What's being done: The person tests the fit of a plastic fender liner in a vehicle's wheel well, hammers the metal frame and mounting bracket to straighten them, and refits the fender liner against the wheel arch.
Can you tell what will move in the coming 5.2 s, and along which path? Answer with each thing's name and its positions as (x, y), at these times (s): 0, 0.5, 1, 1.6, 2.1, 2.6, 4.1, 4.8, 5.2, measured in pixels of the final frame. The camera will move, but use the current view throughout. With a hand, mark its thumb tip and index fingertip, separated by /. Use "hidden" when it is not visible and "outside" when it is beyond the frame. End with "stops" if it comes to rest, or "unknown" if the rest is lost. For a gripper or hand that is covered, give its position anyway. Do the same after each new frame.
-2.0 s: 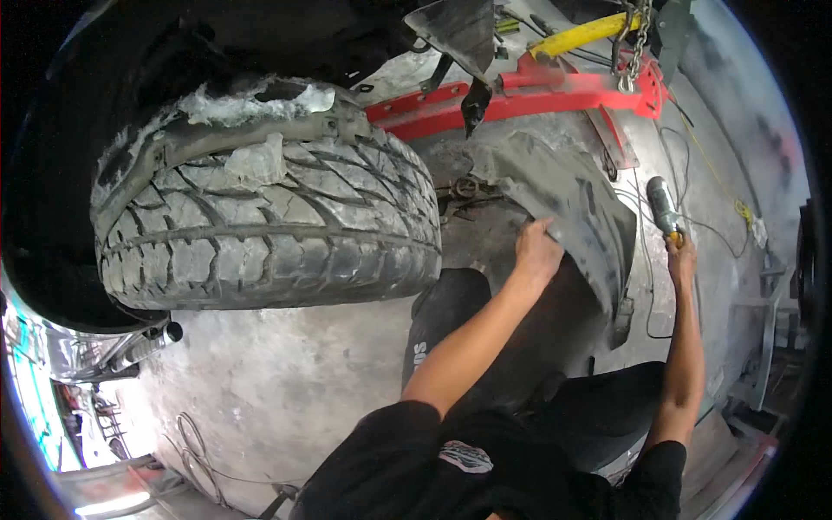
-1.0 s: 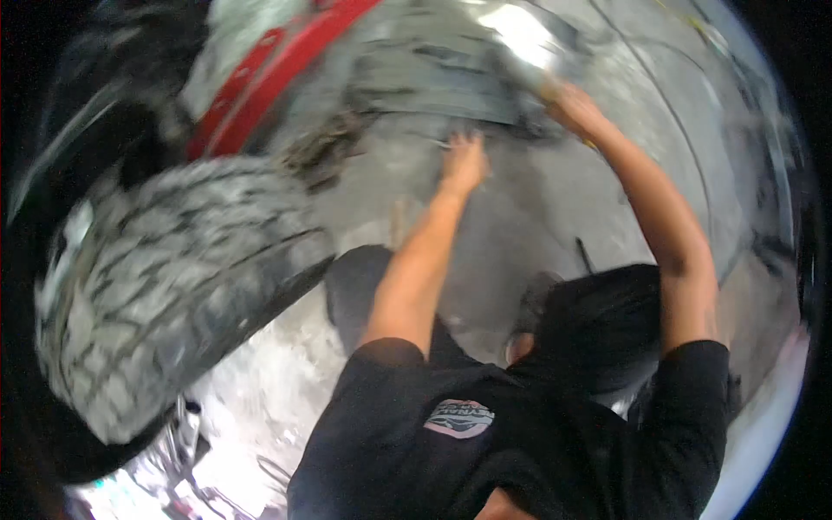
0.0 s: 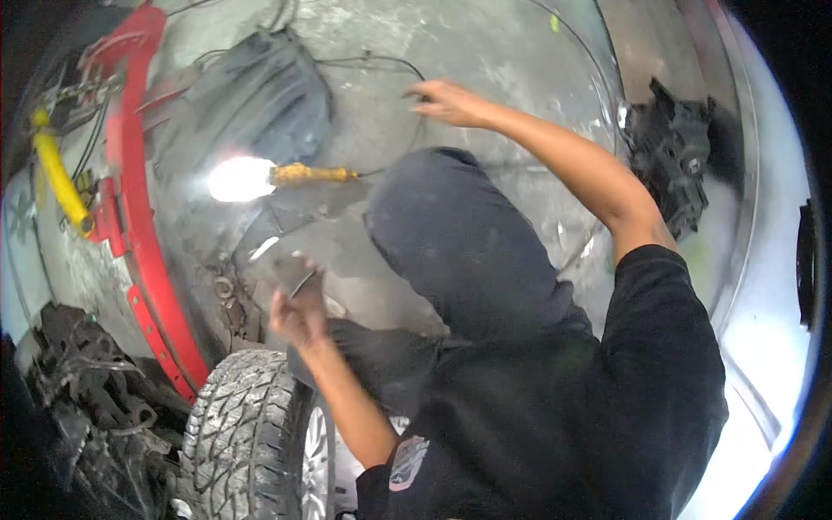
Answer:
metal dolly block: (294, 276) (230, 367) (236, 397) (252, 474) (231, 487) (233, 490) (150, 404) (156, 440) (212, 459)
ball-peen hammer with metal shaft: hidden hidden hidden hidden hidden hidden (190, 435) outside (192, 433)
left hand: (279, 294)/(274, 257) (246, 359)/(210, 349) (258, 399)/(222, 385) (249, 466)/(231, 475) (234, 483)/(214, 484) (238, 485)/(218, 485) (154, 419)/(137, 401) (156, 447)/(139, 432) (194, 474)/(178, 437)
right hand: (412, 111)/(403, 94) (516, 172)/(516, 165) (497, 82)/(499, 70) unknown

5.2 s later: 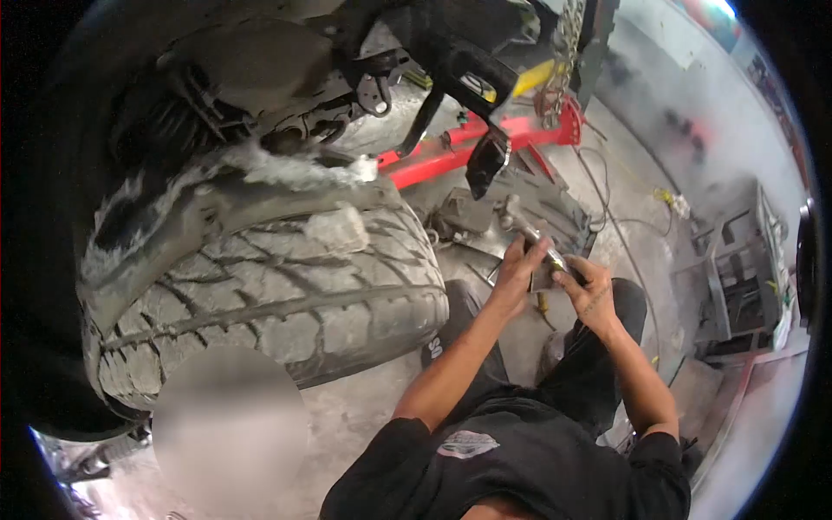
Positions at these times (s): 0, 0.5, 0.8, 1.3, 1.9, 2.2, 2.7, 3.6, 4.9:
metal dolly block: (536, 260) (531, 228) (534, 234) (526, 279) (532, 301) (539, 287) (534, 286) (476, 200) (480, 201)
ball-peen hammer with metal shaft: (539, 244) (541, 271) (549, 265) (547, 306) (545, 310) (550, 289) (548, 253) (549, 191) (555, 143)
left hand: (543, 242)/(547, 234) (545, 229)/(521, 217) (549, 227)/(522, 223) (529, 272)/(505, 262) (526, 286)/(505, 284) (537, 260)/(510, 267) (529, 269)/(516, 264) (465, 166)/(468, 166) (467, 170)/(471, 170)
right hand: (559, 273)/(564, 263) (552, 258)/(535, 239) (547, 240)/(516, 227) (548, 292)/(513, 265) (575, 316)/(530, 291) (571, 299)/(544, 260) (567, 268)/(544, 251) (562, 214)/(539, 207) (573, 169)/(552, 153)

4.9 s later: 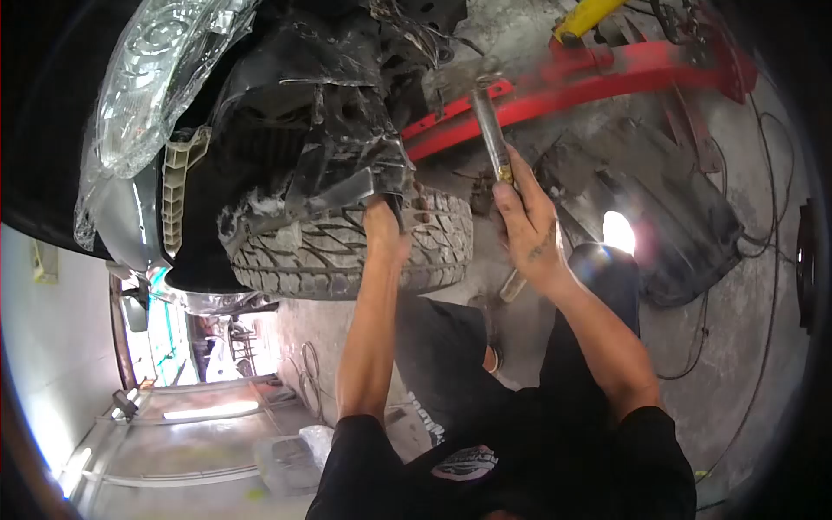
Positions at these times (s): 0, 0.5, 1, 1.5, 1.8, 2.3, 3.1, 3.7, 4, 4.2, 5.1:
ball-peen hammer with metal shaft: (493, 136) (474, 152) (440, 172) (467, 156) (485, 146) (463, 158) (634, 140) (632, 197) (503, 176) (497, 195) (509, 169)
right hand: (500, 190)/(508, 147) (492, 199)/(499, 169) (454, 224)/(463, 188) (484, 226)/(494, 193) (480, 196)/(481, 191) (478, 207)/(481, 198) (552, 158)/(546, 159) (501, 217)/(514, 201) (491, 225)/(494, 229) (473, 240)/(474, 241) (519, 194)/(526, 180)

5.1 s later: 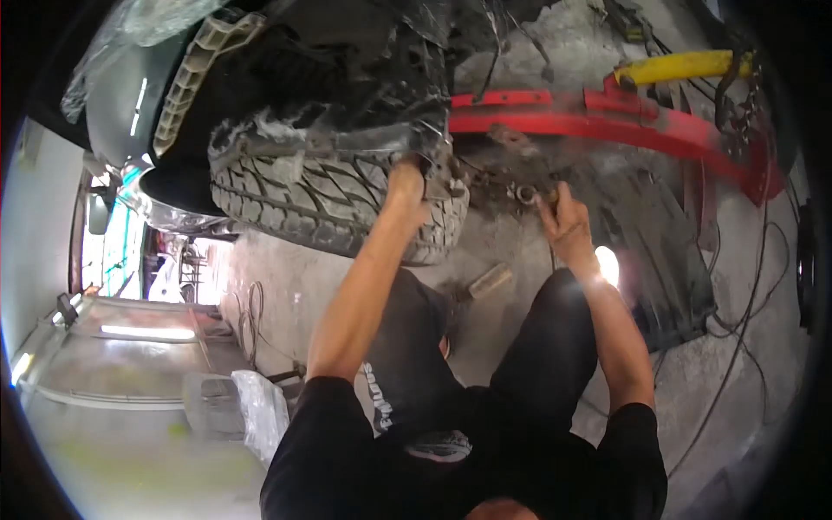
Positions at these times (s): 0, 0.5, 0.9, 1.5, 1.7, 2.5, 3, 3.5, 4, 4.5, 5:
metal dolly block: (434, 179) (429, 181) (428, 180) (429, 185) (427, 185) (436, 207) (429, 271) (446, 268) (465, 244) (484, 159) (459, 138)
ball-peen hammer with metal shaft: (536, 175) (541, 318) (524, 254) (556, 310) (486, 174) (533, 234) (449, 264) (439, 277) (535, 236) (620, 187) (401, 277)
left hand: (419, 148)/(445, 146) (417, 151)/(440, 149) (411, 150)/(429, 149) (420, 159)/(442, 154) (411, 138)/(430, 137) (415, 185)/(437, 182) (466, 264)/(473, 254) (432, 256)/(453, 250) (435, 227)/(467, 218) (462, 141)/(484, 134) (436, 102)/(466, 106)
right hand: (538, 202)/(548, 192) (518, 230)/(521, 210) (526, 216)/(536, 209) (521, 198)/(523, 191) (515, 175)/(521, 164) (531, 275)/(537, 273) (464, 307)/(461, 277) (448, 320)/(452, 287) (529, 270)/(534, 271) (538, 243)/(557, 175) (373, 308)/(415, 304)

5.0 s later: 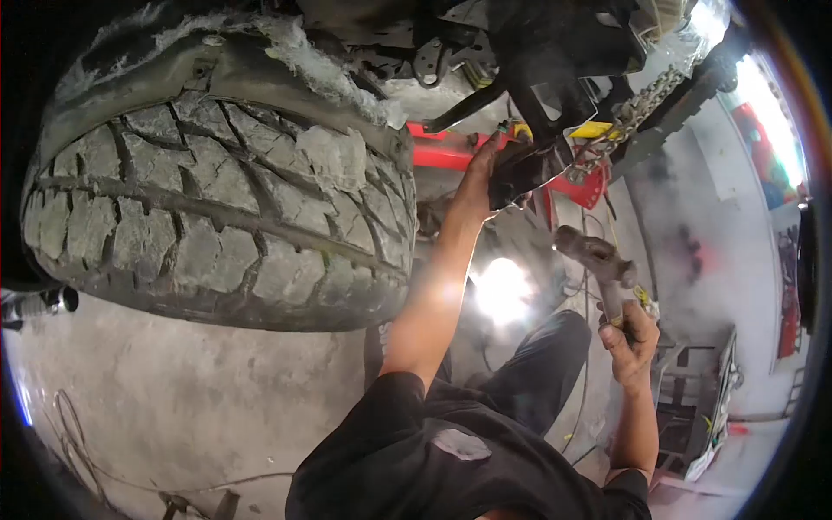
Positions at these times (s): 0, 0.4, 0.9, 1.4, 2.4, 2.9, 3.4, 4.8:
metal dolly block: (512, 175) (510, 173) (512, 178) (506, 164) (514, 159) (490, 203) (508, 170) hidden
ball-peen hammer with metal shaft: (610, 292) (605, 257) (672, 252) (530, 247) (522, 227) (579, 276) (619, 175) (565, 195)
left hand: (493, 135)/(528, 151) (513, 148)/(533, 152) (497, 142)/(514, 127) (558, 147)/(545, 125) (524, 137)/(552, 123) (478, 172)/(490, 173) (504, 152)/(495, 137) (471, 163)/(467, 157)
right hand: (603, 327)/(607, 310) (602, 319)/(620, 283) (653, 317)/(663, 281) (563, 315)/(573, 259) (566, 284)/(548, 234) (589, 315)/(608, 288) (590, 190)/(606, 152) (569, 133)/(586, 135)

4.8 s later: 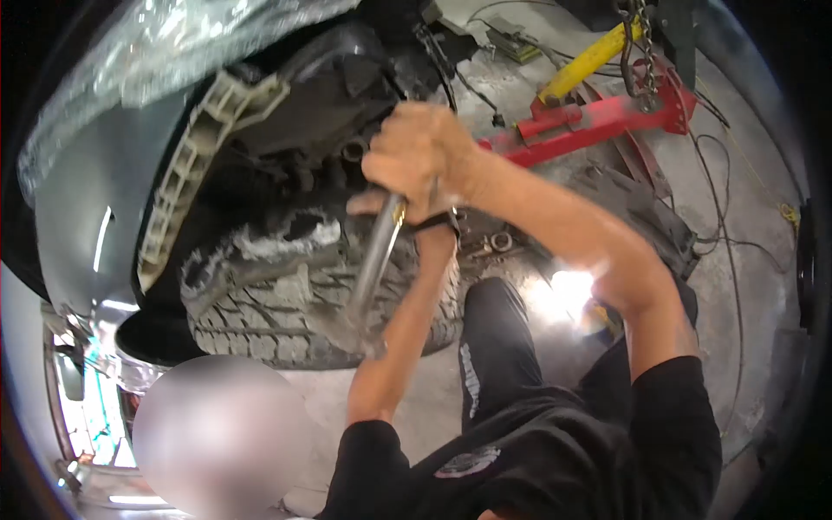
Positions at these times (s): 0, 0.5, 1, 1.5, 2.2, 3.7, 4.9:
metal dolly block: hidden hidden hidden hidden (464, 238) (487, 279) hidden
ball-peen hammer with metal shaft: (374, 266) (392, 237) (397, 233) (387, 231) (336, 270) (521, 259) (595, 349)
left hand: (442, 202)/(444, 194) (427, 213)/(443, 204) (443, 219)/(461, 215) (456, 236)/(466, 229) (456, 205)/(453, 199) (479, 247)/(486, 246) (576, 333)/(572, 317)
right hand: (365, 202)/(398, 174) (370, 204)/(402, 176) (385, 199)/(395, 181) (390, 214)/(402, 188) (332, 200)/(361, 184) (559, 230)/(567, 213) (660, 299)/(660, 304)

